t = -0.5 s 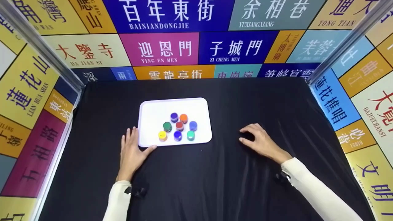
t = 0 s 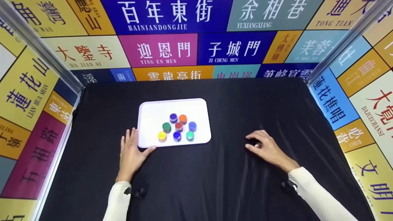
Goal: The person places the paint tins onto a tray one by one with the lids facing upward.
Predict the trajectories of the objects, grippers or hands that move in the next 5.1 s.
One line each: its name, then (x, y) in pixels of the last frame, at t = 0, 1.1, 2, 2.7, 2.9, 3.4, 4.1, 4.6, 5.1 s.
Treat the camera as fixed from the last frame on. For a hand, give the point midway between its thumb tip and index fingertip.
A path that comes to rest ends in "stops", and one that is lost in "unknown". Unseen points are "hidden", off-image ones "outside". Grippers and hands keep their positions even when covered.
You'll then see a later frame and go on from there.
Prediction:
small brown paint tin: (258, 145) (260, 148) (258, 145) (245, 138) (242, 136) (234, 129) (220, 124) (211, 122) (206, 117)
right hand: (250, 139) (260, 147) (261, 143) (249, 135) (245, 132) (237, 126) (221, 121) (212, 120) (207, 115)

